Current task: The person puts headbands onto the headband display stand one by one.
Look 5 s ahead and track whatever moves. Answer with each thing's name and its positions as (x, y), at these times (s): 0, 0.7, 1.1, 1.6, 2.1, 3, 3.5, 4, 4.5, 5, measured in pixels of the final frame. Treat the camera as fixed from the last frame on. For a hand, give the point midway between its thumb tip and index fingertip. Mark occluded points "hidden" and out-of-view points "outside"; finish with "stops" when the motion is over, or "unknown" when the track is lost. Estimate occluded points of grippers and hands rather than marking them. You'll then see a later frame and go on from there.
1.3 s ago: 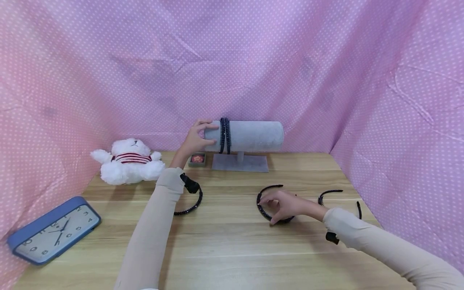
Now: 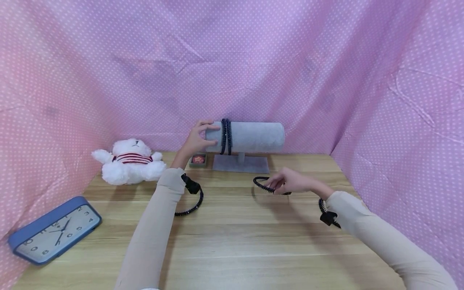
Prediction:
black toothed headband: (268, 188) (279, 166) (287, 159) (301, 151) (309, 145) (296, 138) (292, 136) (287, 135) (284, 136) (283, 136)
right hand: (269, 192) (281, 167) (289, 158) (303, 151) (312, 146) (298, 139) (293, 136) (288, 133) (285, 134) (284, 134)

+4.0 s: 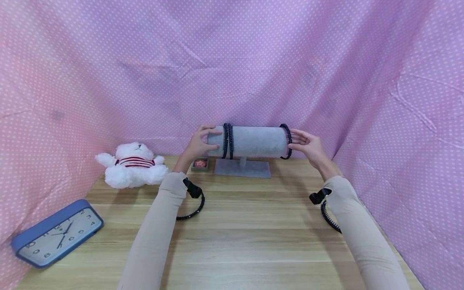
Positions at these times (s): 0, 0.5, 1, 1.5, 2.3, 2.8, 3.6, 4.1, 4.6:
black toothed headband: (289, 139) (286, 140) (284, 140) (284, 141) (279, 140) (270, 141) (256, 141) (252, 141) (246, 141)
right hand: (290, 138) (287, 138) (285, 138) (286, 138) (280, 138) (269, 137) (255, 135) (250, 134) (245, 133)

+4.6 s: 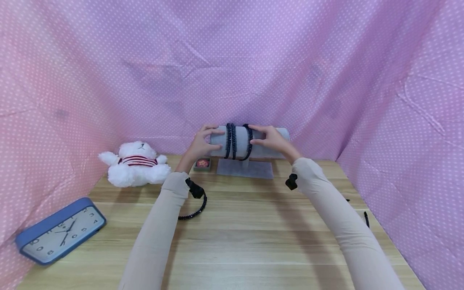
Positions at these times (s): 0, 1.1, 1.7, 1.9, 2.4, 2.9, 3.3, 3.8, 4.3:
black toothed headband: (249, 141) (240, 140) stops
black toothed headband: (366, 218) (366, 218) (366, 218) (366, 218) (366, 218) (366, 218) (366, 218) (366, 218) (338, 230)
right hand: (248, 133) (239, 135) (238, 136) (238, 136) (241, 136) (270, 152) (299, 179) (323, 208) (328, 216)

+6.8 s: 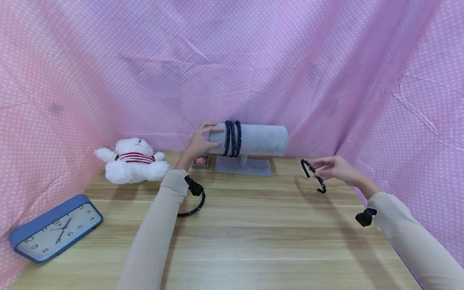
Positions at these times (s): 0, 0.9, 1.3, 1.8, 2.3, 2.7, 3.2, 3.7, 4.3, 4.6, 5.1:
black toothed headband: (314, 172) (310, 155) (305, 148) (300, 141) (293, 139) (291, 138) (288, 139) (286, 139) (281, 139) stops
right hand: (314, 169) (309, 150) (305, 144) (299, 137) (292, 133) (290, 132) (287, 132) (285, 131) (280, 131) (280, 132) (278, 135)

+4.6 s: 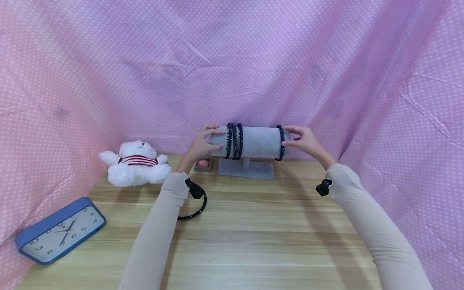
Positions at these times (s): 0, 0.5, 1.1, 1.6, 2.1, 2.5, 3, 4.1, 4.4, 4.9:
black toothed headband: (282, 141) (281, 141) (275, 142) (269, 141) (266, 141) (264, 140) (255, 141) (248, 142) stops
right hand: (283, 135) (281, 137) (275, 137) (268, 137) (265, 136) (263, 136) (253, 136) (246, 131) stops

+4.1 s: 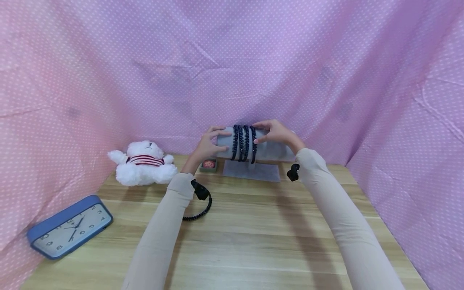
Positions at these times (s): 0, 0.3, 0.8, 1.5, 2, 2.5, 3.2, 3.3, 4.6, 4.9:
left hand: (227, 140) (227, 140) (227, 141) (227, 140) (228, 140) (224, 141) (203, 173) (202, 177) (198, 215) (200, 211)

